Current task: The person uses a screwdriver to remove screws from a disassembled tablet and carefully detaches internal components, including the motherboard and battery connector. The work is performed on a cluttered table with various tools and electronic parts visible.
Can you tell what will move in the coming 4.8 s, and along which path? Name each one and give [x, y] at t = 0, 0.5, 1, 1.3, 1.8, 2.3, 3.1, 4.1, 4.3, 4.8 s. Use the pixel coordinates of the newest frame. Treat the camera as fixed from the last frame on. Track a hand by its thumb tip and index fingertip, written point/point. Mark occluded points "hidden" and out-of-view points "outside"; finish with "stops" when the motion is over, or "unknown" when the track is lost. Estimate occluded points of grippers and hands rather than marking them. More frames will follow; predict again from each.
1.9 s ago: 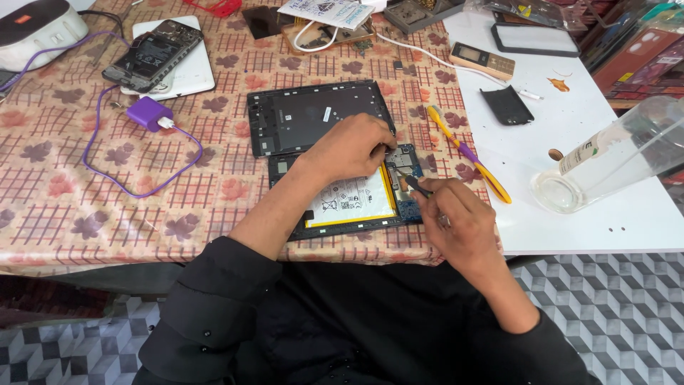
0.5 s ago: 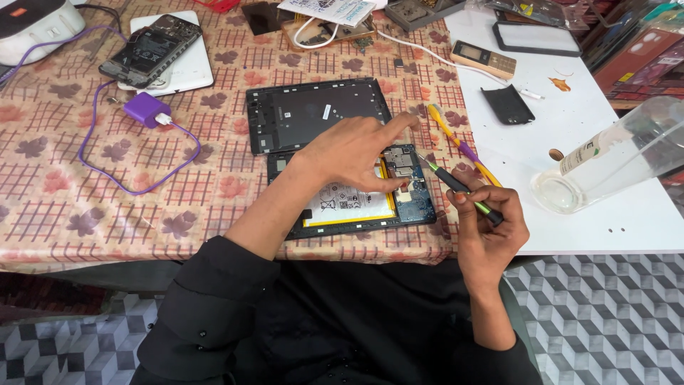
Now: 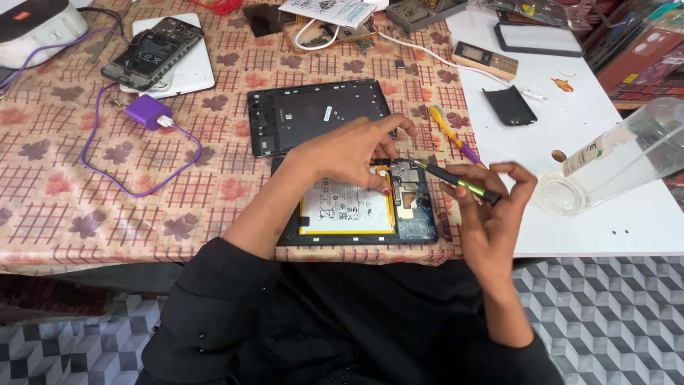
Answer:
black and green screwdriver: [457, 182] [429, 123] [439, 145] [435, 166] [433, 158] [433, 206] [444, 154] [503, 101] [504, 101] [511, 102]
opened tablet body with battery: [355, 203] [354, 205] [353, 205] [354, 205] [353, 206] [353, 206] [347, 198] [356, 188] stops
left hand: [384, 192]/[410, 131] [383, 186]/[400, 138] [372, 227]/[376, 160] [375, 225]/[372, 160] [376, 220]/[366, 164] [378, 219]/[367, 165] [389, 201]/[384, 147] [404, 204]/[405, 134] stops
right hand: [461, 185]/[493, 169] [432, 120]/[459, 87] [431, 155]/[435, 107] [405, 200]/[421, 156] [404, 188]/[422, 172] [424, 267]/[420, 145] [419, 185]/[410, 132] [493, 105]/[532, 87] [495, 105]/[533, 91] [502, 108]/[541, 95]

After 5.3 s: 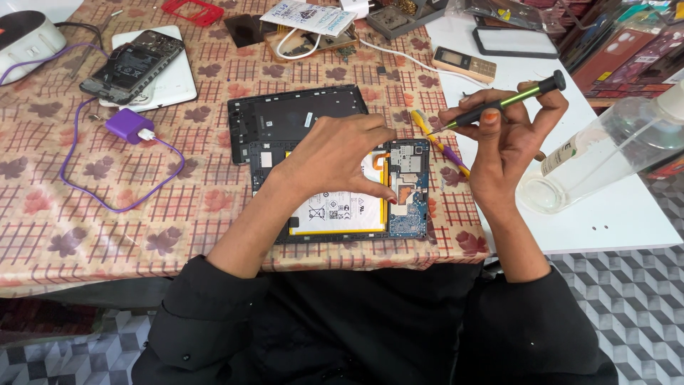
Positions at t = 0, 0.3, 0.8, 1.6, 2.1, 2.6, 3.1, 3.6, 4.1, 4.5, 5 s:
black and green screwdriver: [498, 105] [492, 111] [410, 181] [418, 212] [408, 213] [434, 186] [443, 143] [428, 166] [421, 162] [420, 164] [420, 171]
small metal shield plate: [406, 159] [406, 159] [406, 159] [406, 159] [389, 153] [414, 145] [434, 139] [451, 133] stops
left hand: [391, 207]/[388, 138] [391, 206]/[386, 140] [372, 152]/[381, 147] [380, 146]/[380, 148] [377, 149]/[376, 138] [374, 154]/[382, 142] [380, 155]/[384, 145] [376, 151]/[382, 145] [372, 152]/[382, 147] [377, 154]/[379, 150] [378, 181]/[374, 174]
right hand: [487, 112]/[523, 95] [480, 120]/[512, 103] [395, 209]/[397, 181] [396, 189]/[417, 190] [407, 185]/[399, 179] [414, 159]/[428, 165] [439, 147]/[441, 132] [409, 194]/[405, 166] [413, 220]/[407, 175] [408, 210]/[405, 175] [409, 191]/[400, 160]

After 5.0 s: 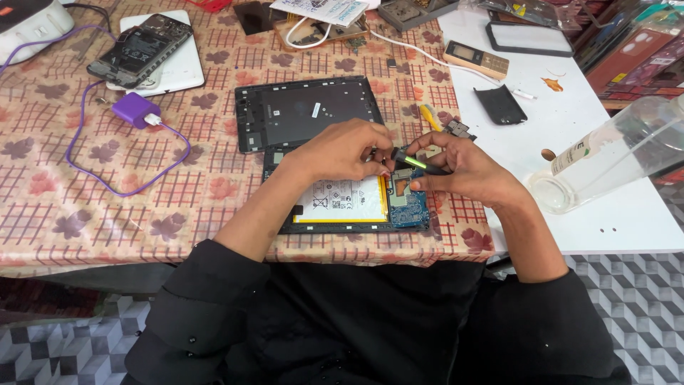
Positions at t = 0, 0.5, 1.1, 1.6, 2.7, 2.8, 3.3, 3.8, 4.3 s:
black and green screwdriver: [426, 167] [425, 168] [422, 171] [421, 171] [435, 131] [429, 137] [457, 116] [474, 125] [468, 131]
blue motherboard: [406, 189] [404, 190] [405, 190] [405, 191] [406, 150] [401, 152] [388, 174] [387, 185] [397, 144]
left hand: [383, 175]/[380, 168] [378, 173]/[380, 166] [380, 181]/[384, 178] [384, 191]/[375, 179] [401, 134]/[401, 100] [399, 148]/[404, 106] [389, 156]/[393, 148] [371, 187]/[395, 159] [381, 140]/[392, 107]
right hand: [414, 187]/[406, 156] [417, 187]/[410, 158] [417, 188]/[410, 158] [416, 188]/[410, 160] [429, 152]/[432, 122] [424, 153]/[427, 120] [466, 129]/[462, 96] [463, 131]/[469, 126] [446, 138]/[455, 125]

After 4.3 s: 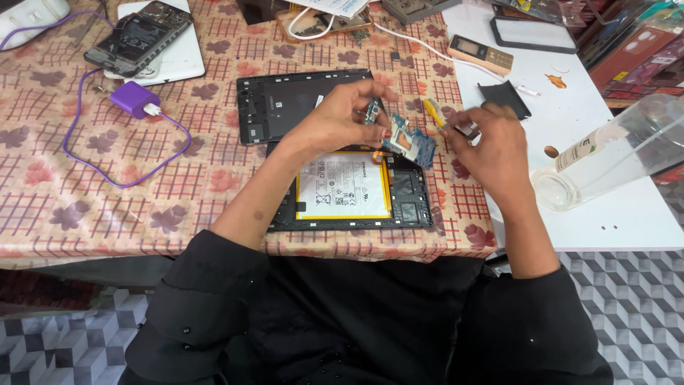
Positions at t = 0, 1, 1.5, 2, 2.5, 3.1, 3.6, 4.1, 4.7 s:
black and green screwdriver: [470, 127] [478, 113] [482, 106] [489, 114] [494, 119] [465, 68] [321, 96] [321, 97] [315, 99]
opened tablet body with battery: [347, 187] [346, 189] [350, 189] [354, 188] [359, 185] stops
blue motherboard: [402, 138] [441, 110] [436, 109] [430, 109] [424, 117] stops
left hand: [383, 135]/[394, 102] [304, 172]/[291, 152] [307, 212]/[293, 178] [312, 202]/[301, 174] [323, 231]/[294, 137] [302, 144]/[305, 139] stops
right hand: [448, 134]/[457, 121] [465, 129]/[469, 102] [486, 115]/[491, 94] [430, 138]/[441, 110] [507, 151]/[501, 138] [444, 92]/[515, 34] [321, 123]/[331, 45] [322, 123]/[332, 50] [314, 125]/[320, 54]

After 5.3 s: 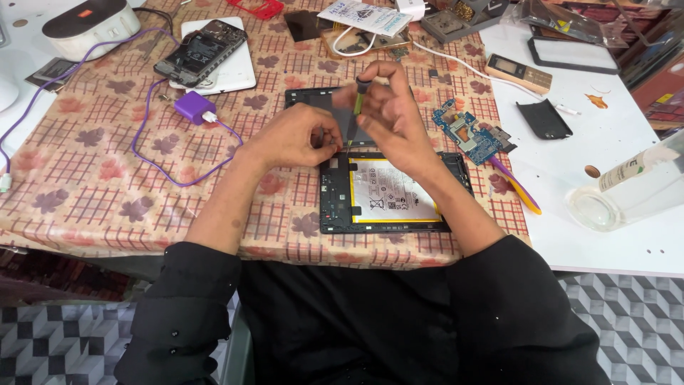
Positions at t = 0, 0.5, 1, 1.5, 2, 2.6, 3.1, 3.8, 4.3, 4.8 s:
black and green screwdriver: [356, 114] [359, 110] [355, 112] [356, 112] [356, 112] [370, 94] [348, 115] [346, 117] [347, 113] [351, 112]
left hand: [338, 154]/[343, 146] [339, 152]/[349, 146] [343, 151]/[351, 146] [337, 149]/[354, 148] [338, 148]/[358, 149] [349, 121]/[356, 113] [327, 103]/[357, 88] [337, 113]/[354, 104] [342, 117]/[355, 106] [340, 138]/[349, 130]
right hand: [345, 115]/[356, 70] [341, 107]/[359, 57] [346, 113]/[357, 63] [338, 112]/[360, 57] [342, 117]/[360, 59] [360, 91]/[400, 36] [341, 116]/[363, 67] [334, 118]/[358, 69] [330, 110]/[355, 57] [334, 109]/[359, 53]

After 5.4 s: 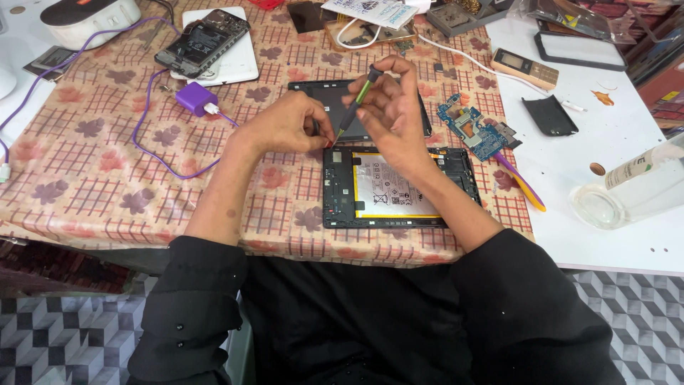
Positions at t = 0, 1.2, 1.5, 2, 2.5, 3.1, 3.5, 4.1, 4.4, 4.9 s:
black and green screwdriver: [356, 104] [358, 104] [364, 82] [353, 102] [347, 108] [352, 107] [353, 109] [349, 107] [346, 108] [358, 100]
left hand: [339, 146]/[348, 140] [343, 151]/[344, 144] [345, 146]/[346, 139] [336, 149]/[346, 142] [336, 147]/[346, 141] [336, 147]/[345, 143] [339, 148]/[346, 144] [326, 154]/[328, 146] stops
right hand: [339, 97]/[369, 37] [375, 109]/[350, 55] [352, 103]/[370, 17] [344, 121]/[366, 35] [332, 126]/[348, 48] [343, 106]/[360, 57] [339, 104]/[365, 58] [331, 107]/[356, 54] [332, 113]/[357, 52] [341, 96]/[377, 39]

